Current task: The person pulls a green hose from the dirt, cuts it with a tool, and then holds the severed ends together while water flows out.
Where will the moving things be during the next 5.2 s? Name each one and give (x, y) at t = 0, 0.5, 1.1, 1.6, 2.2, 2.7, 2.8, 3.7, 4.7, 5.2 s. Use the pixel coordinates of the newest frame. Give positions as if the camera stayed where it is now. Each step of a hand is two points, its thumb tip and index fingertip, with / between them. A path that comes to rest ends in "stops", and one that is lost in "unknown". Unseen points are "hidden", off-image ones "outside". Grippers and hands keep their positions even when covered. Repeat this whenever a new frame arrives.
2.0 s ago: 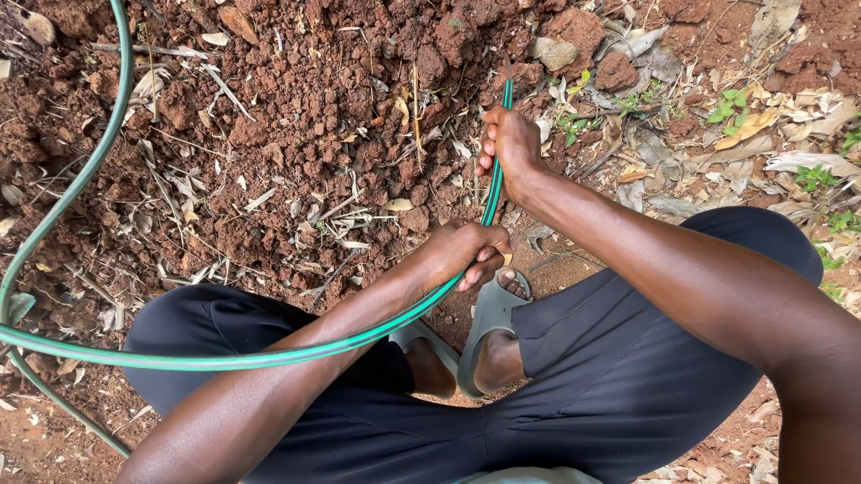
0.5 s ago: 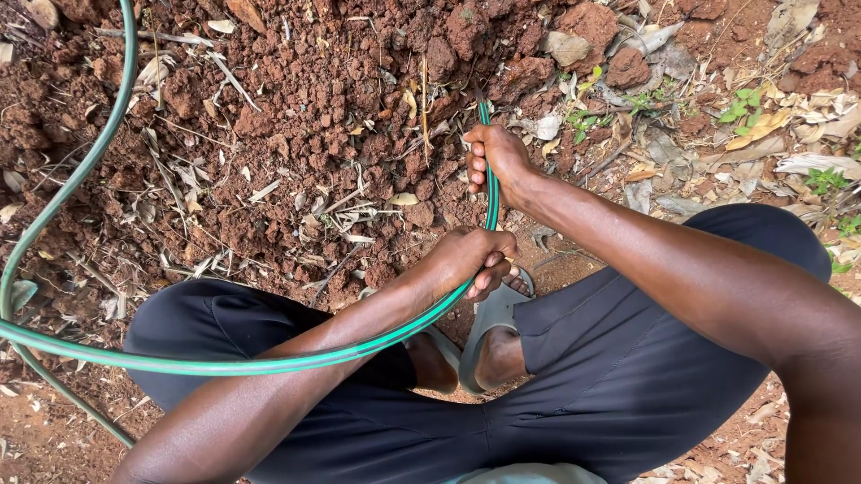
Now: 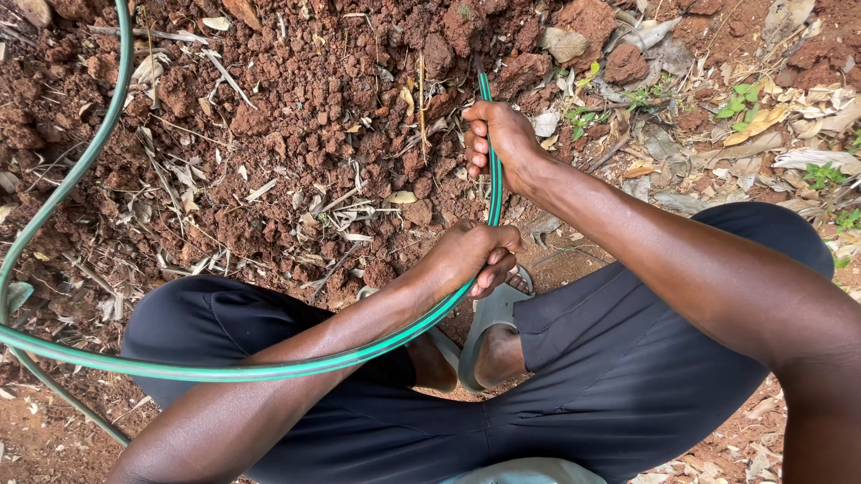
green garden hose: (242, 374) (241, 374) (240, 371) (240, 410) (238, 418) (231, 410) (212, 407) (69, 409) outside outside
left hand: (517, 241)/(487, 259) (515, 241)/(489, 260) (520, 226)/(486, 249) (515, 257)/(490, 275) (512, 259)/(490, 276) (481, 231)/(482, 253) (459, 196)/(453, 213) (402, 143)/(373, 188) (529, 177)/(523, 223) (650, 7)/(657, 38)
right hand: (468, 113)/(482, 127) (465, 115)/(480, 129) (469, 72)/(483, 96) (443, 138)/(456, 156) (434, 150)/(450, 168) (432, 98)/(435, 140) (441, 77)/(436, 127) (400, 125)/(407, 125) outside outside

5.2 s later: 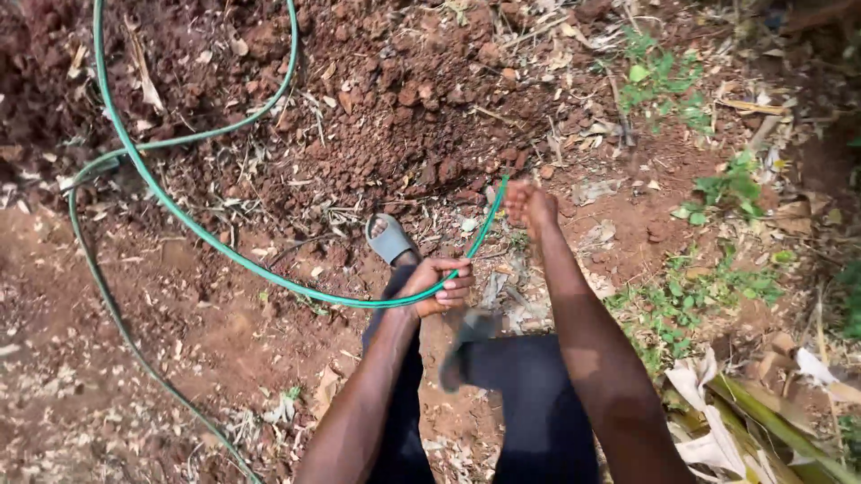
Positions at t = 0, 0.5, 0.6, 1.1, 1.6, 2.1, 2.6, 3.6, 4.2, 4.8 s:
green garden hose: (229, 251) (352, 315) (375, 321) (409, 299) (389, 264) (395, 265) (432, 274) (380, 302) (384, 308) (389, 230)
left hand: (462, 262)/(457, 272) (529, 259)/(528, 272) (542, 259)/(542, 273) (544, 238)/(546, 250) (532, 208)/(541, 214) (418, 264)/(455, 254) (316, 198)/(361, 219) (490, 115)/(493, 113) (493, 130)/(499, 128) (507, 190)/(511, 189)
right hand: (524, 186)/(515, 186) (518, 127)/(523, 133) (523, 124)/(534, 132) (558, 153)/(551, 140) (565, 170)/(562, 151) (589, 147)/(582, 127) (584, 166)/(574, 153) (505, 209)/(513, 193) (504, 228)/(510, 217) (506, 163)/(519, 138)

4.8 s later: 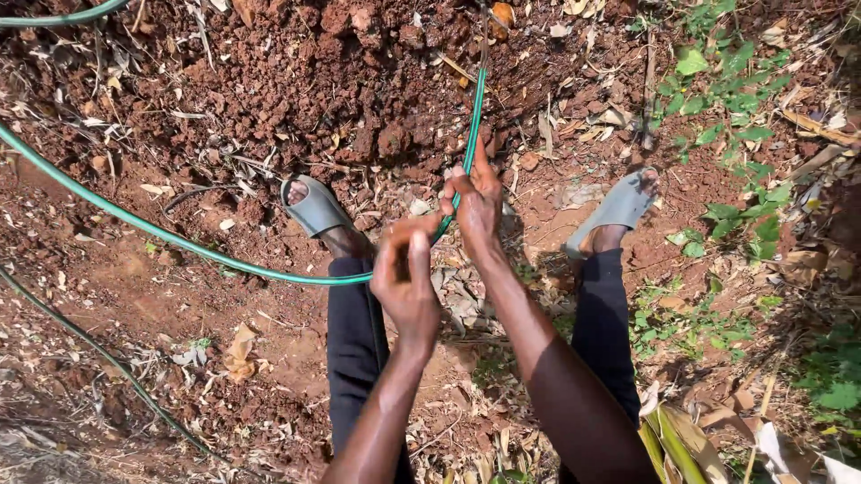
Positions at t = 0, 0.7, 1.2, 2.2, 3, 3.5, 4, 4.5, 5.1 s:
green garden hose: (229, 261) (260, 239) (261, 243) (273, 232) (285, 219) (290, 218) (293, 216) (305, 251) (311, 274)
left hand: (419, 235)/(429, 231) (425, 217)/(445, 238) (419, 207)/(437, 226) (418, 185)/(436, 205) (442, 186)/(457, 211) (446, 186)/(456, 208) (451, 187)/(461, 209) (452, 226)/(468, 255) (497, 249)/(503, 248)
right hand: (449, 168)/(480, 132) (457, 178)/(489, 137) (488, 269)/(481, 259) (500, 241)/(489, 236) (493, 242)/(485, 238) (495, 240)/(486, 236) (493, 242)/(486, 236) (539, 205)/(527, 190) (546, 193)/(566, 159)

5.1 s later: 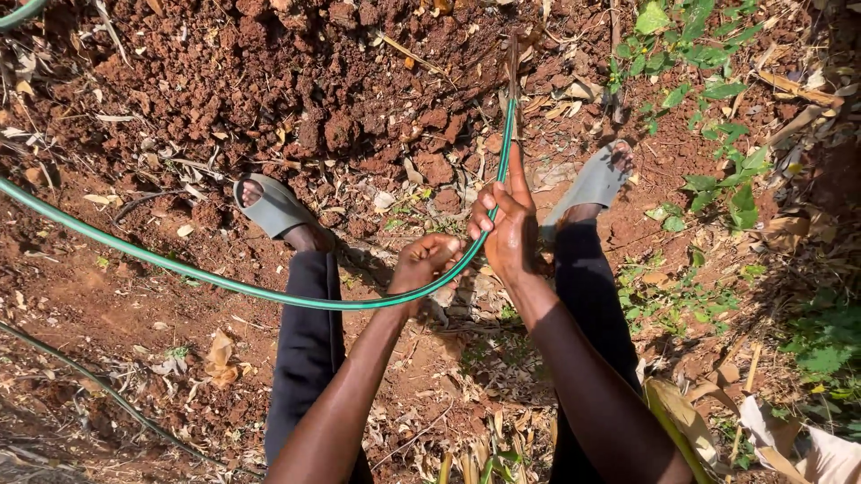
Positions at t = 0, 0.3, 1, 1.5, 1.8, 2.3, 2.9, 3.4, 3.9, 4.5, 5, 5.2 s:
green garden hose: (249, 290) (246, 315) (233, 341) (226, 334) (226, 323) (218, 315) (223, 301) (221, 290) (223, 288) (223, 293) (224, 293) (222, 287)
left hand: (451, 247)/(460, 244) (463, 234)/(478, 269) (459, 237)/(460, 258) (444, 230)/(446, 249) (435, 228)/(441, 244) (423, 230)/(432, 241) (424, 227)/(434, 238) (425, 229)/(433, 239) (429, 231)/(438, 240) (427, 225)/(437, 236) (425, 222)/(435, 233) (425, 215)/(455, 221)
right hand: (498, 184)/(519, 144) (478, 194)/(489, 155) (447, 211)/(454, 183) (446, 215)/(437, 196) (439, 215)/(434, 197) (427, 217)/(420, 203) (437, 212)/(429, 195) (436, 216)/(430, 203) (443, 215)/(438, 205) (452, 204)/(444, 189) (450, 203)/(447, 190) (461, 193)/(462, 175)

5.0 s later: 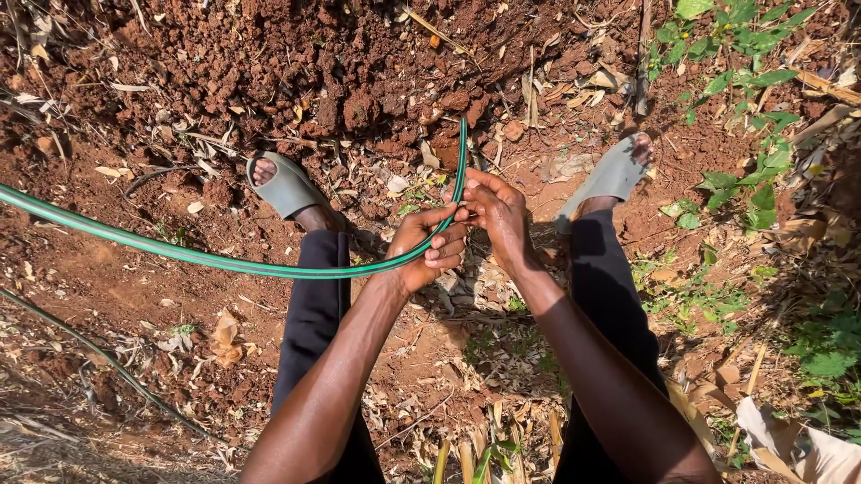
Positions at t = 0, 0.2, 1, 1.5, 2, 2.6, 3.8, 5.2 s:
green garden hose: (242, 266) (241, 259) (240, 243) (142, 234) (174, 223) (224, 261) (214, 283) (207, 310)
left hand: (446, 203)/(457, 216) (448, 197)/(479, 203) (454, 191)/(492, 200) (314, 189)/(303, 168) (308, 213)/(341, 221) (425, 222)/(460, 255) (446, 239)/(442, 259) (456, 220)/(463, 219)
right hand: (472, 186)/(468, 173) (484, 176)/(485, 158) (480, 169)/(499, 131) (346, 103)/(370, 46) (400, 87)/(412, 38) (473, 86)/(481, 40) (467, 79)/(476, 30) (458, 34)/outside

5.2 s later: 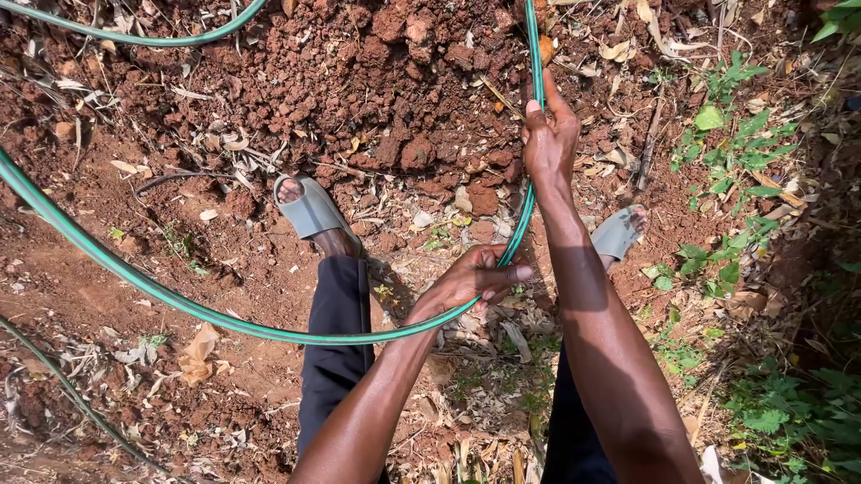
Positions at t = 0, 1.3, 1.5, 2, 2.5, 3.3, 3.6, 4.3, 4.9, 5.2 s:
green garden hose: (269, 332) (270, 336) (262, 349) (264, 359) (262, 367) (238, 374) (235, 371) (232, 373) (236, 357) (238, 355)
left hand: (529, 274)/(528, 272) (535, 264)/(513, 292) (533, 257)/(512, 281) (512, 241)/(513, 278) (514, 240)/(516, 276) (505, 232)/(508, 268) (502, 228)/(503, 263) (509, 231)/(500, 267) (500, 223)/(492, 254) (504, 221)/(496, 254)
right hand: (532, 112)/(550, 71) (502, 133)/(506, 99) (488, 154)/(491, 117) (479, 160)/(478, 123) (468, 157)/(464, 125) (461, 131)/(461, 88) (455, 126)/(456, 87) (457, 120)/(458, 72) (468, 109)/(471, 59) (475, 113)/(476, 69)

